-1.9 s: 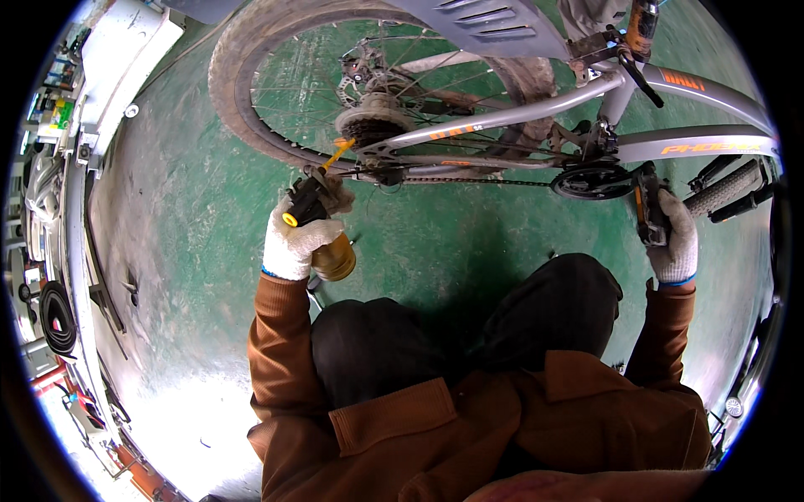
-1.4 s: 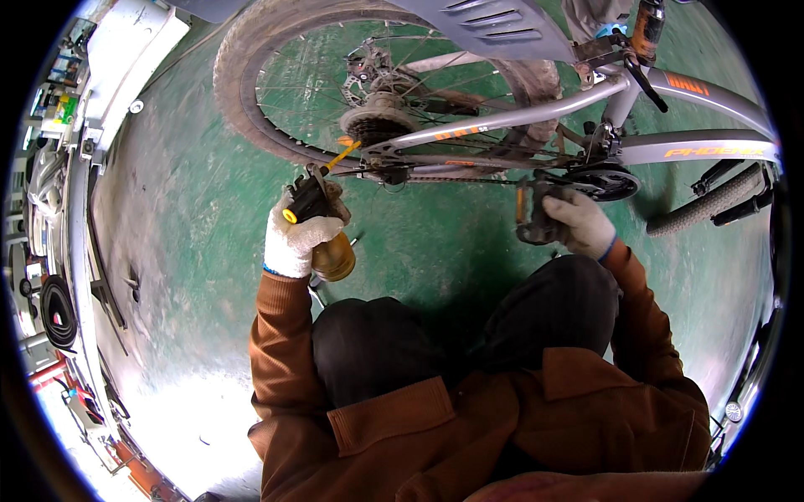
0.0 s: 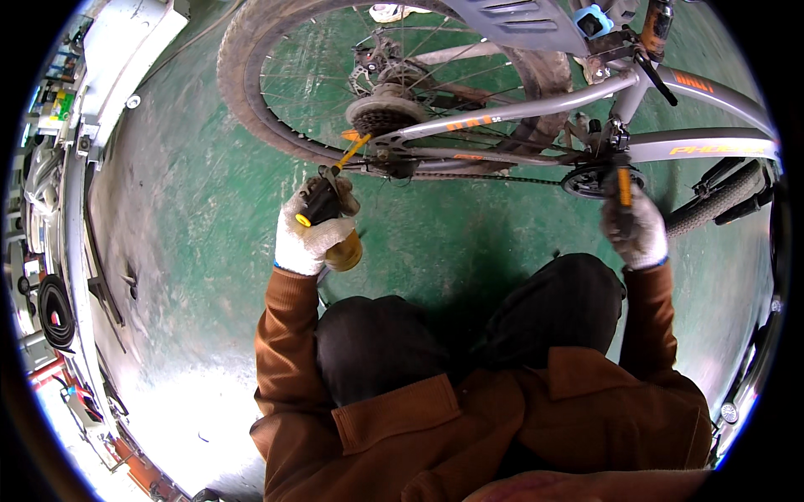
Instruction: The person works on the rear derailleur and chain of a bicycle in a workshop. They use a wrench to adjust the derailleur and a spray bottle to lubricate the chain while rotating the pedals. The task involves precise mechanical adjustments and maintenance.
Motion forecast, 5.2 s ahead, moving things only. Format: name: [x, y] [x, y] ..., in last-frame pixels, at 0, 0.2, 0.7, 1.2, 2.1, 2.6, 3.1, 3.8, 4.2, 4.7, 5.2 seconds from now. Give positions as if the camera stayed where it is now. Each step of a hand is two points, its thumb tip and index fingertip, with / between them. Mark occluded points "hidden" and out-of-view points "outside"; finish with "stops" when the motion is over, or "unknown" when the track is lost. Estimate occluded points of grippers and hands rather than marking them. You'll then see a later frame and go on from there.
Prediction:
black bicycle pedal and crank: [622, 198] [542, 208] [602, 232] [672, 219] [672, 215] [596, 236] [609, 201] [673, 223] [526, 216] [670, 228] [539, 226]
right hand: [636, 190]/[611, 186] [557, 194]/[537, 194] [610, 222]/[604, 220] [688, 210]/[673, 195] [685, 204]/[668, 194] [602, 226]/[598, 225] [629, 194]/[610, 191] [691, 212]/[677, 202] [546, 210]/[541, 214] [687, 219]/[675, 207] [551, 219]/[547, 215]

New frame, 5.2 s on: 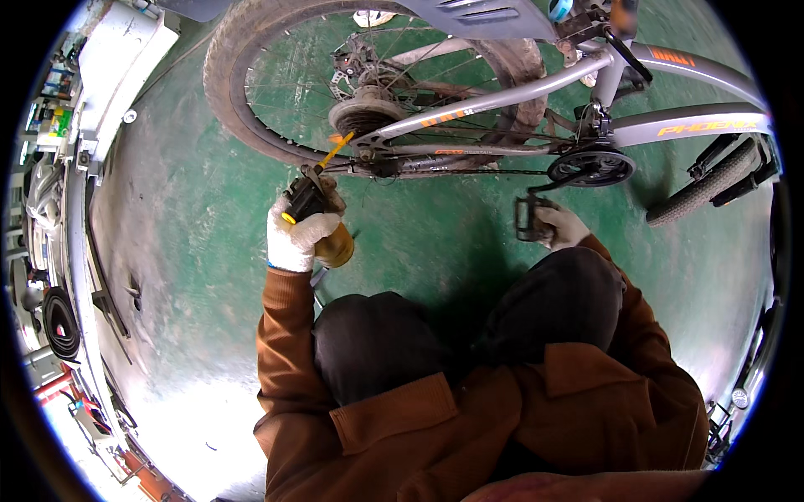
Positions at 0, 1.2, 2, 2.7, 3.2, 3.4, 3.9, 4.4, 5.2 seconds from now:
black bicycle pedal and crank: [530, 218] [661, 217] [646, 218] [587, 221] [614, 185] [524, 209] [666, 218] [542, 218] [538, 215]
right hand: [542, 210]/[538, 207] [671, 206]/[656, 193] [658, 214]/[647, 203] [593, 214]/[586, 212] [645, 189]/[627, 168] [537, 207]/[528, 200] [678, 213]/[663, 194] [550, 213]/[541, 204] [540, 211]/[535, 211]

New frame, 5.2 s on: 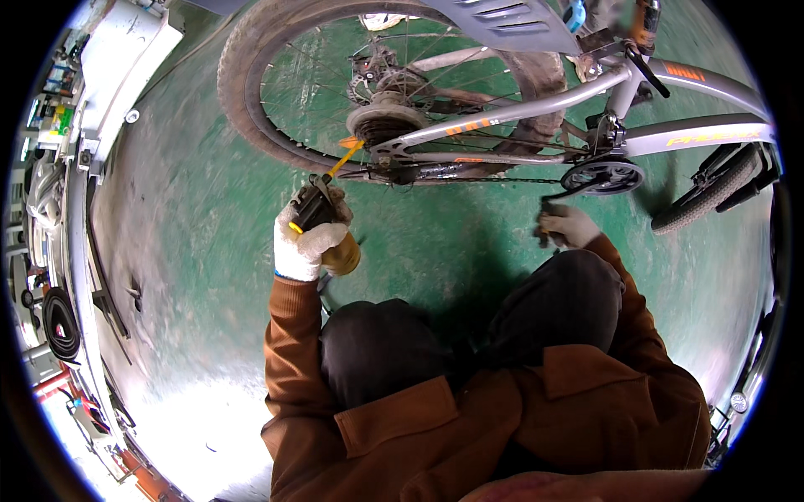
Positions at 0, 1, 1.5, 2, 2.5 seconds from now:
yellow spray bottle with black head: [327, 228] [280, 247] [283, 272] stops
black bicycle pedal and crank: [546, 223] [620, 221] [660, 224] [547, 221] [615, 187]
left hand: [338, 233]/[333, 195] [282, 241]/[263, 231] [287, 270]/[268, 271] [270, 284]/[244, 288] [252, 266]/[258, 261]
right hand: [549, 221]/[544, 220] [609, 228]/[612, 225] [658, 220]/[656, 215] [548, 234]/[543, 224] [676, 296]/[658, 265]

